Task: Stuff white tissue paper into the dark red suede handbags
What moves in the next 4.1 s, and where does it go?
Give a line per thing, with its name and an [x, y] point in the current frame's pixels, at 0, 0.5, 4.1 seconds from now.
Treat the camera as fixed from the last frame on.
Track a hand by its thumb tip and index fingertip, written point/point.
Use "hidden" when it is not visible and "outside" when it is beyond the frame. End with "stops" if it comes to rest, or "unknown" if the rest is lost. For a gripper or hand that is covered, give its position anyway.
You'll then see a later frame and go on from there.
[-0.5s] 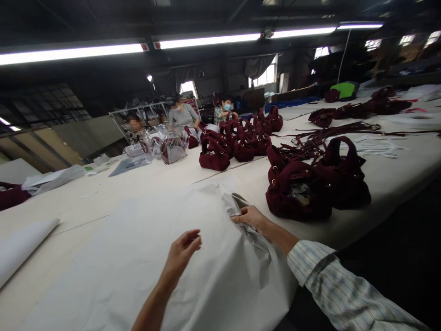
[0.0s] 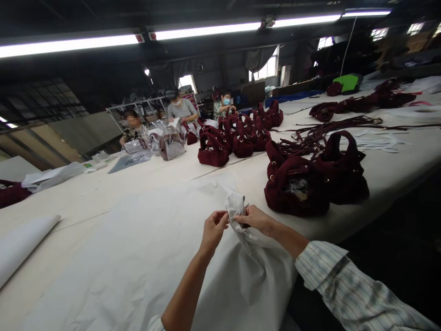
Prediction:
white tissue paper sheet: [207, 262] [216, 255] outside
left hand: [230, 213]/[229, 214] [229, 214]/[226, 221] [403, 325]/[402, 302]
right hand: [231, 219]/[234, 222] [228, 215]/[228, 212] unknown

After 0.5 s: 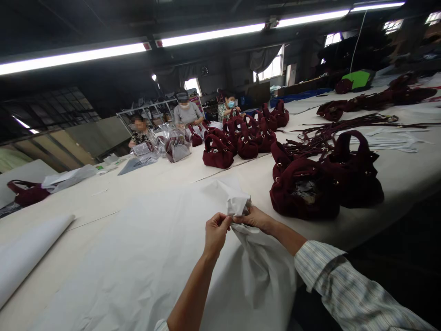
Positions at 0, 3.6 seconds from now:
white tissue paper sheet: [220, 257] outside
left hand: [233, 216]/[230, 223] outside/[422, 317]

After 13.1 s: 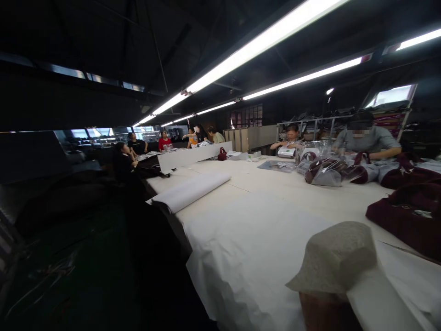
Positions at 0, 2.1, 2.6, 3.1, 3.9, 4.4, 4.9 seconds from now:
white tissue paper sheet: hidden [345, 300] [356, 298] [346, 290] [333, 279] [341, 289] [348, 295]
dark red suede handbag: hidden [353, 317] [347, 308] [339, 290] [341, 300] [347, 307] [351, 316]

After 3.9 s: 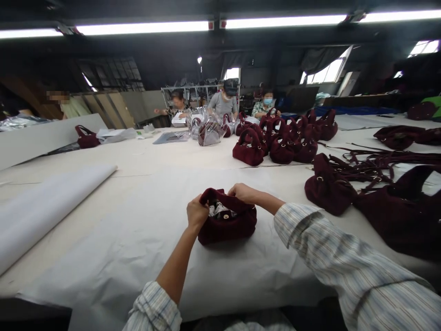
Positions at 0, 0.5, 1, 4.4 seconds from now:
dark red suede handbag: [227, 219] [229, 221] [231, 224] [302, 202]
left hand: [205, 203]/[208, 201] [206, 207]/[210, 204] [213, 200]/[211, 199] [251, 226]/[237, 207]
right hand: [232, 206]/[230, 207] [240, 204]/[240, 204] [252, 232]/[251, 208] [343, 188]/[349, 197]

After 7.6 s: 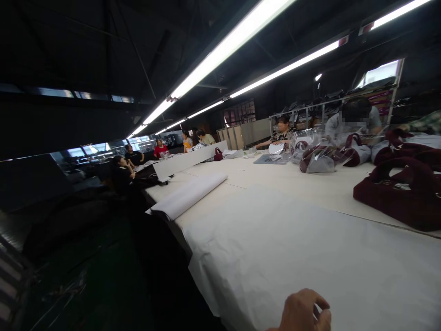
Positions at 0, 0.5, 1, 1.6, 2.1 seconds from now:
white tissue paper sheet: [303, 257] [303, 257] [303, 257] [317, 292] [375, 309]
left hand: [327, 314]/[330, 308] [263, 274]/[268, 273] [254, 280]/[259, 278] [231, 229]/[227, 225] [276, 266]/[270, 257]

